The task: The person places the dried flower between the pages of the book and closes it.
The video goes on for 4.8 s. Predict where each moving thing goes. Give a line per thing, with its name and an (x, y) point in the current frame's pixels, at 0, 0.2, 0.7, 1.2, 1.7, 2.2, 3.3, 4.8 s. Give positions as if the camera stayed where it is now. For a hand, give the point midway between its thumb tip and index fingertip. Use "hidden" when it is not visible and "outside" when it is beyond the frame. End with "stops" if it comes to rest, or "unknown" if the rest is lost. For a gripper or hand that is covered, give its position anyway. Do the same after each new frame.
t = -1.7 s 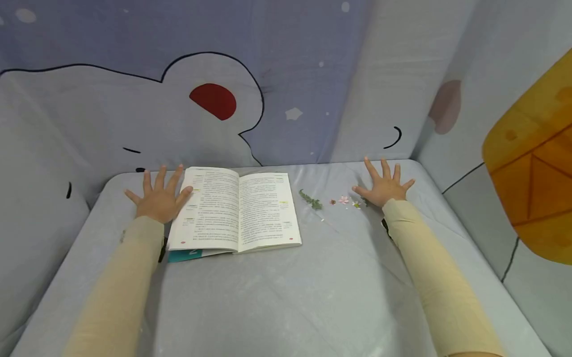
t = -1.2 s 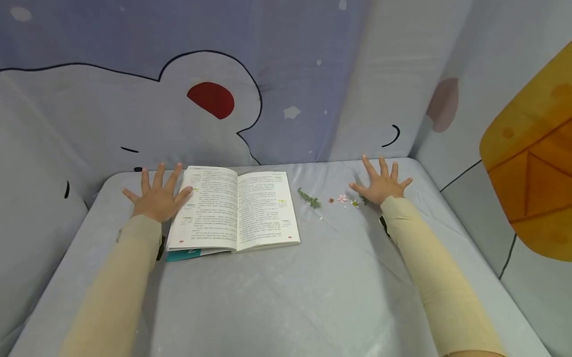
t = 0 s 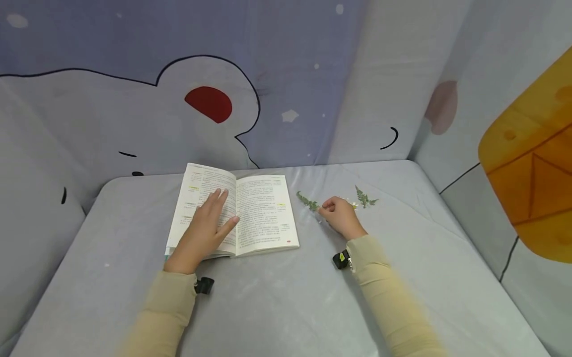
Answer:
dried green fern sprig: (307, 202) (307, 202) (310, 201) (306, 188) (269, 191) (246, 201) (245, 208) (239, 208)
left hand: (230, 204) (234, 211) (233, 222) unknown
right hand: (318, 209) (316, 212) (319, 211) (309, 203) (269, 206) (249, 213) (246, 216) (282, 240)

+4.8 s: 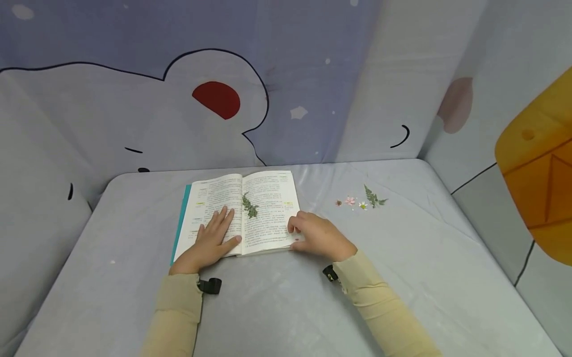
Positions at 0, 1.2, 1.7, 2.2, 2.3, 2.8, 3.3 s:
right hand: (290, 240) (278, 202) (254, 218) (237, 212) stops

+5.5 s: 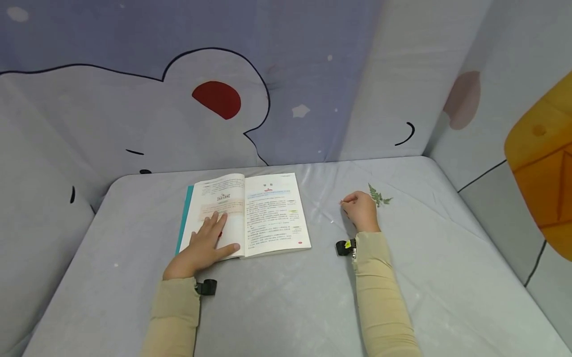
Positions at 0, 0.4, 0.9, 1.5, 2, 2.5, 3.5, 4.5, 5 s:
small dried red flower: (341, 202) (342, 203) (342, 201) (331, 193) (301, 196) (269, 206) (250, 215) stops
right hand: (339, 203) (339, 203) (340, 200) (329, 193) (300, 196) (267, 205) (250, 210) (288, 227) (297, 246)

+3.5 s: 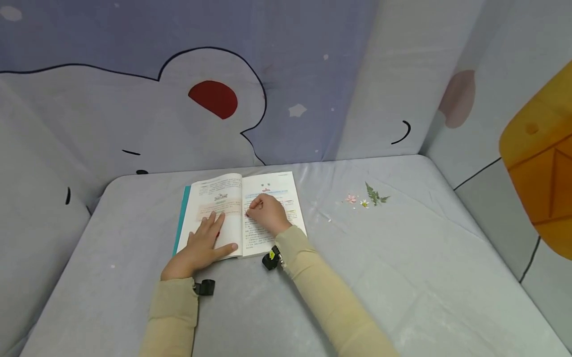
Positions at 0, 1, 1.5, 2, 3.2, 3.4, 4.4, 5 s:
right hand: (247, 210) (286, 226) (295, 245) (294, 244) (281, 210) (263, 215) (234, 210) (234, 210)

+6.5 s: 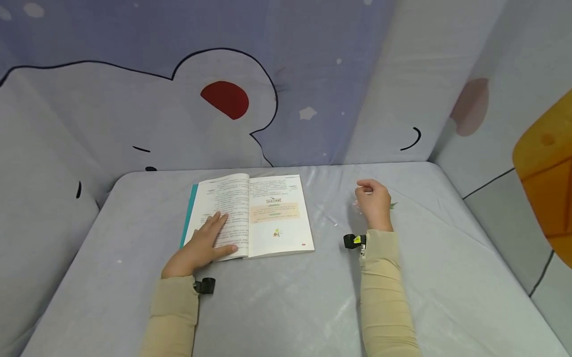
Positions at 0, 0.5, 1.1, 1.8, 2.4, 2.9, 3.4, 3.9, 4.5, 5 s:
dried pink flower: hidden (357, 203) (357, 202) (345, 193) (317, 188) (292, 192) (266, 212) (257, 222) stops
right hand: (354, 186) (358, 200) (356, 204) (346, 193) (319, 188) (293, 192) (266, 210) (258, 218) (258, 217) (271, 228)

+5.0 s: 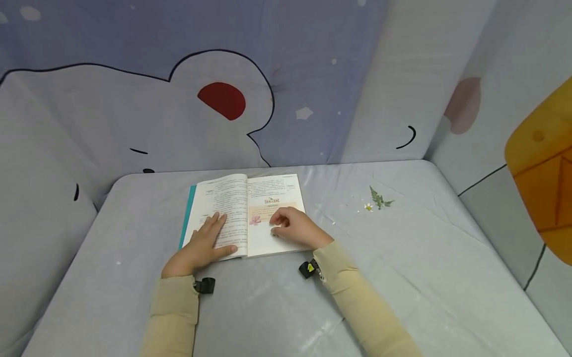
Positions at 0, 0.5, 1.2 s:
right hand: (269, 227) (292, 239) (292, 235)

